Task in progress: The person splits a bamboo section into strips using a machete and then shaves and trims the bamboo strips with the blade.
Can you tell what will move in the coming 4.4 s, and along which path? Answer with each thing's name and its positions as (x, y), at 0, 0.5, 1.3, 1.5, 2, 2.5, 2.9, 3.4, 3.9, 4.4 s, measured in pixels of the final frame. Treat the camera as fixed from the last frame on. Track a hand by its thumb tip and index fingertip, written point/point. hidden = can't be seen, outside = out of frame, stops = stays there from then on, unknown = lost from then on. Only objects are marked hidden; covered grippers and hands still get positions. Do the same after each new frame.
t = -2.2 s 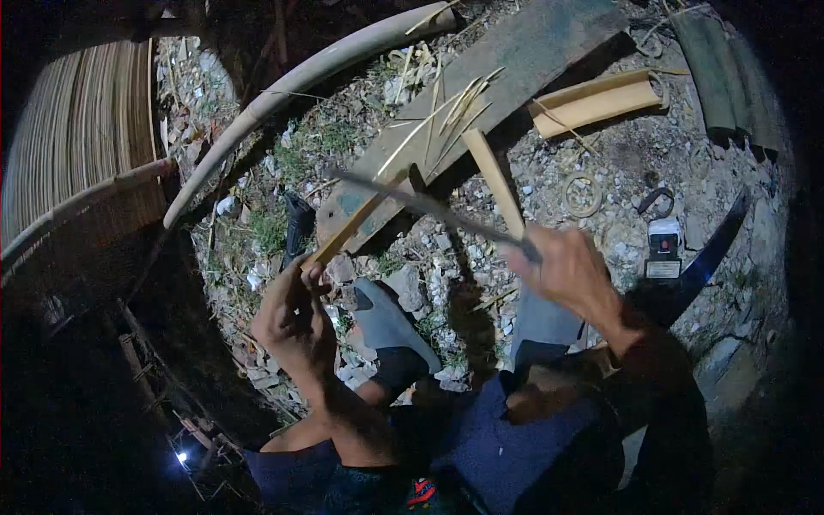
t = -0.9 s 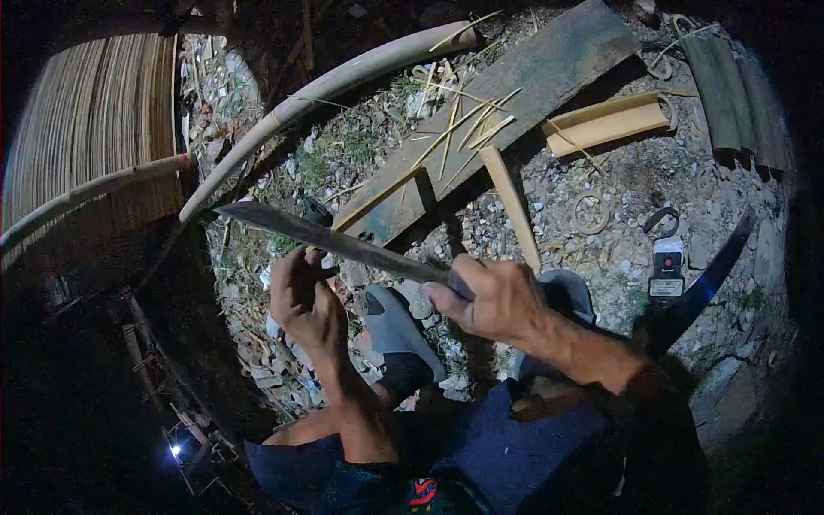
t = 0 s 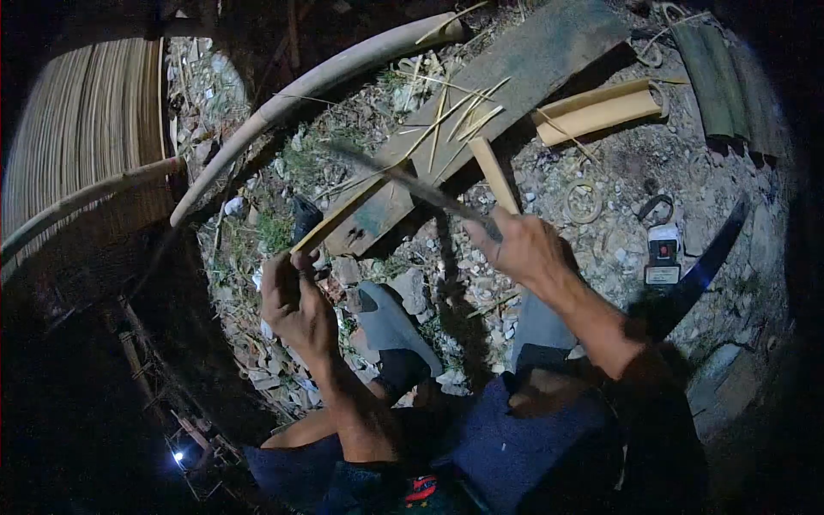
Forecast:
machete with dark handle: (418, 189) (457, 185) (488, 136) (477, 137) (378, 242) (428, 180) (413, 207) (416, 197) (433, 203) (373, 255)
short bamboo strip: (348, 209) (344, 210) (328, 189) (321, 219) (370, 205) (364, 207) (369, 210) stops
left hand: (295, 255)/(293, 251) (287, 259)/(292, 258) (335, 191)/(320, 177) (223, 242)/(256, 207) (312, 256)/(303, 225) (305, 249)/(304, 221) (311, 259)/(319, 261) (321, 266)/(327, 261) (316, 262)/(321, 258) (323, 272)/(312, 266)
right hand: (469, 224)/(500, 228) (519, 231)/(543, 234) (535, 253)/(559, 235) (527, 254)/(550, 231) (458, 283)/(494, 274) (477, 222)/(507, 228) (473, 248)/(511, 248) (465, 251)/(500, 244) (496, 236)/(526, 239) (457, 292)/(498, 281)

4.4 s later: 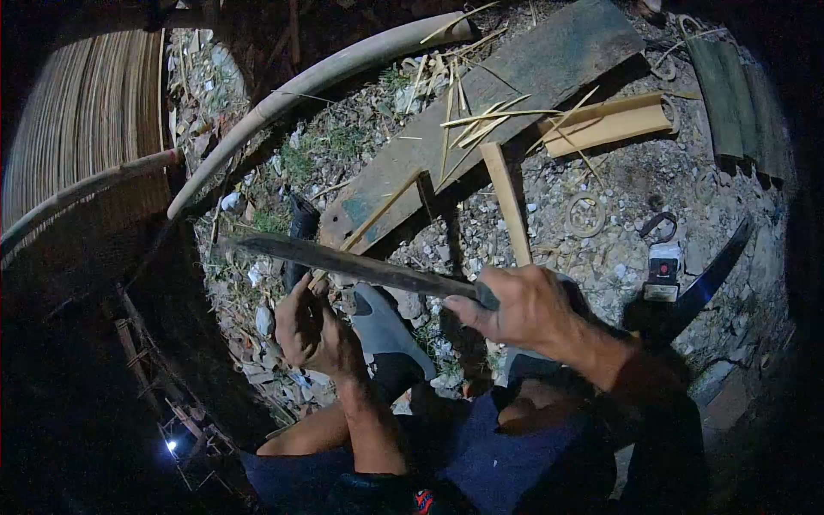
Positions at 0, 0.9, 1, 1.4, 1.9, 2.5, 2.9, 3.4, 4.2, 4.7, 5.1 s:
machete with dark handle: (367, 269) (431, 205) (420, 231) (440, 222) (427, 236) (410, 242) (396, 253) (456, 199) (619, 196) (573, 197) (405, 240)
short bamboo strip: (368, 224) (359, 224) (363, 225) (362, 226) (357, 229) (368, 227) (366, 220) (286, 212) hidden hidden hidden
short bamboo strip: (507, 203) (507, 203) (507, 203) (507, 203) (507, 203) (507, 203) (507, 203) (507, 203) (507, 203) (409, 197) (374, 214)
left hand: (316, 284)/(305, 278) (311, 278)/(304, 274) (310, 278)/(302, 275) (305, 277)/(300, 268) (313, 283)/(285, 269) (320, 289)/(302, 280) (317, 293)/(297, 275) (241, 276)/(218, 266) (504, 206)/(483, 197) (398, 194)/(372, 177) (299, 246)/(343, 265)
right hand: (451, 311)/(494, 300) (492, 257)/(527, 256) (499, 264)/(532, 263) (506, 276)/(536, 274) (498, 292)/(526, 291) (478, 290)/(511, 284) (482, 298)/(515, 292) (512, 250)/(539, 258) (607, 297)/(621, 294) (581, 293)/(598, 284) (477, 306)/(506, 299)

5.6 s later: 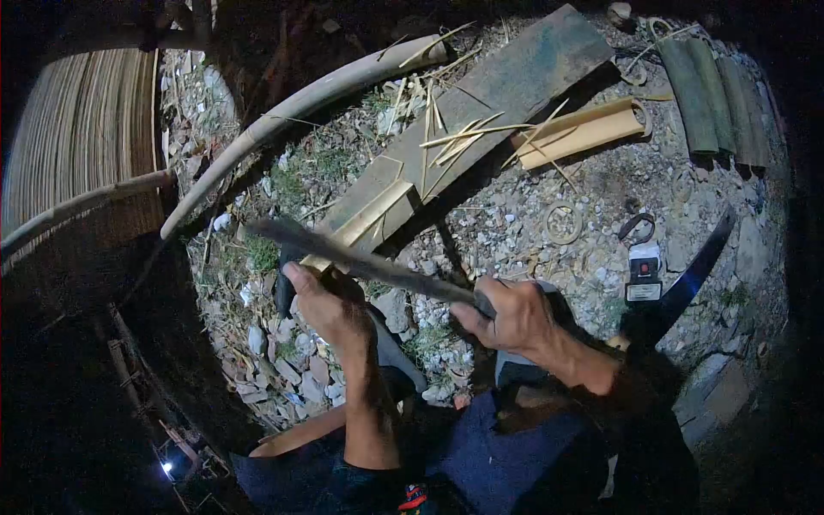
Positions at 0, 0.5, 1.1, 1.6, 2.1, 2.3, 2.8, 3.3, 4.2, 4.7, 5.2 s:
machete with dark handle: (371, 267) (433, 207) (413, 229) (442, 207) (368, 258) (371, 263) (423, 228) (446, 211) (366, 265) (436, 204) (488, 190)
short bamboo strip: (360, 224) (353, 231) (364, 229) (359, 231) (366, 227) (366, 227) (364, 226) (356, 225) (351, 216) (339, 226) (360, 215)
left hand: (290, 262)/(324, 265) (290, 264)/(329, 270) (302, 270)/(338, 280) (295, 265)/(328, 280) (306, 292)/(306, 268) (307, 289)/(306, 268) (312, 281)/(310, 266) (306, 270)/(303, 256) (286, 271)/(293, 274) (283, 274)/(291, 277) (345, 235)/(325, 223)
right hand: (456, 298)/(489, 294) (484, 251)/(516, 260) (471, 276)/(502, 279) (492, 249)/(522, 252) (449, 303)/(486, 299) (454, 306)/(493, 299) (493, 266)/(522, 266) (500, 259)/(527, 268) (442, 294)/(482, 283) (489, 246)/(520, 248) (536, 258)/(543, 268)

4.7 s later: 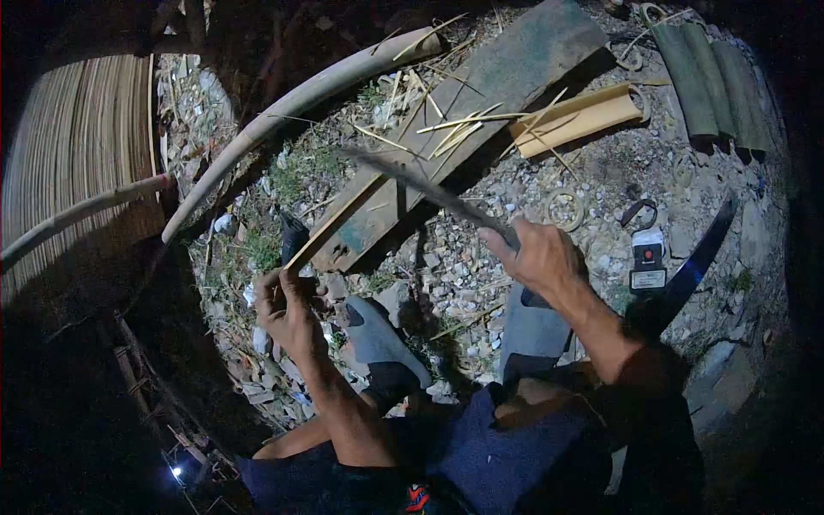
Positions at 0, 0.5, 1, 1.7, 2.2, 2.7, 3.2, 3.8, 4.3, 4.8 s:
machete with dark handle: (435, 194) (487, 178) (499, 183) (389, 250) (388, 228) (414, 201) (445, 184) (388, 236) (434, 180) (440, 188)
short bamboo strip: (337, 220) (359, 209) (315, 186) (367, 241) (369, 207) (366, 208) (365, 210) (372, 209) (366, 217) (210, 111)
left hand: (282, 270)/(290, 272) (345, 229)/(324, 218) (318, 194)/(303, 170) (307, 276)/(303, 270) (312, 257)/(307, 242) (303, 267)/(300, 241) (308, 268)/(298, 253) (332, 276)/(293, 254) (329, 270)/(291, 252) (205, 196)/(183, 187)
right hand: (490, 235)/(521, 237) (538, 246)/(546, 257) (542, 251)/(552, 263) (468, 300)/(495, 300) (460, 278)/(492, 275) (472, 256)/(500, 252) (499, 231)/(527, 237) (469, 273)/(505, 264) (489, 224)/(521, 230) (493, 237)/(524, 246)

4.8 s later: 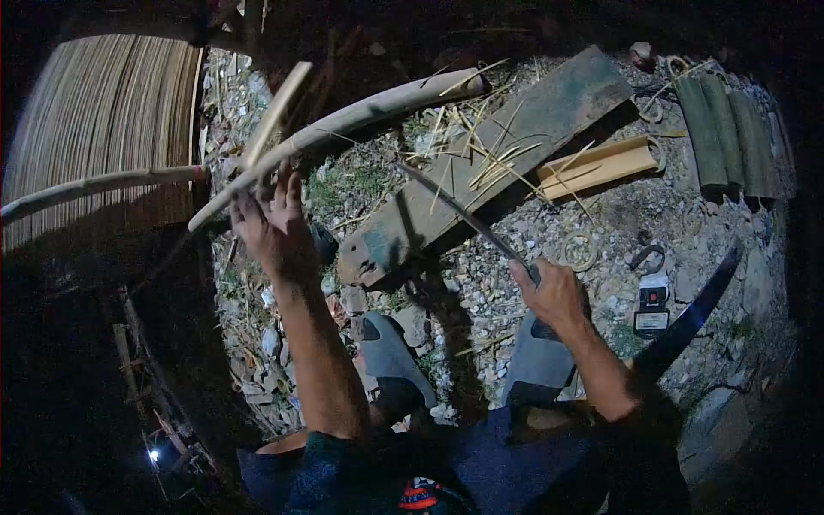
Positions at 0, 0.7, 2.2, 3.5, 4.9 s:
machete with dark handle: (470, 219) (663, 234) (363, 201) (396, 201) (401, 140)
wide split bamboo section: (597, 167) (608, 162) (420, 206) (415, 204) (403, 202)
left hand: (262, 190)/(237, 178) (593, 207)/(602, 193) (447, 213)/(409, 212) (372, 205)/(312, 110) (301, 220)/(360, 180)
right hand: (513, 268)/(539, 279) (644, 322)/(627, 334) (464, 309)/(497, 319) (460, 275)/(497, 291) (501, 284)/(510, 299)

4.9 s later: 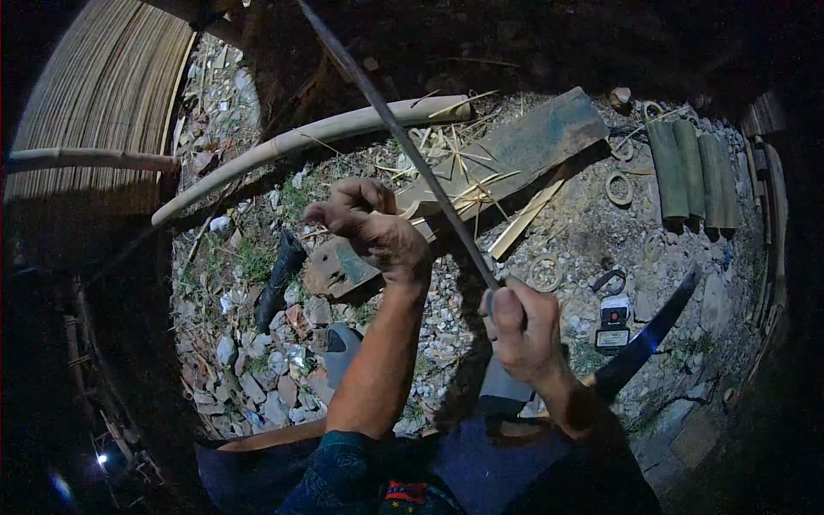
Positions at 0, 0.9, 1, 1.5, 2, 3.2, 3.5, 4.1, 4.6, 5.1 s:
machete with dark handle: (412, 152) (384, 160) (385, 159) (380, 164) (377, 162) (458, 183) (482, 187) (527, 176) (428, 166) (423, 160)
wide split bamboo section: (409, 210) (420, 214) (421, 215) (421, 214) (418, 215) (449, 269) (449, 263) (416, 255) (431, 221) (446, 221)
narrow bamboo strip: hidden hidden hidden hidden hidden (462, 240) (457, 244) (514, 218) (544, 227) (544, 227)
left hand: (309, 215)/(365, 185) (409, 236)/(412, 212) (412, 238)/(416, 213) (412, 244)/(417, 214) (406, 241)/(415, 214) (389, 254)/(394, 229) (445, 320)/(468, 304) (406, 268)/(411, 257) (425, 236)/(430, 212) (433, 234)/(444, 209)
right hand: (498, 291)/(497, 309) (462, 268)/(474, 286) (463, 266)/(474, 286) (460, 270)/(474, 290) (459, 266)/(478, 288) (504, 277)/(511, 292) (496, 271)/(514, 265) (521, 263)/(541, 259) (499, 291)/(495, 303) (495, 275)/(495, 290)

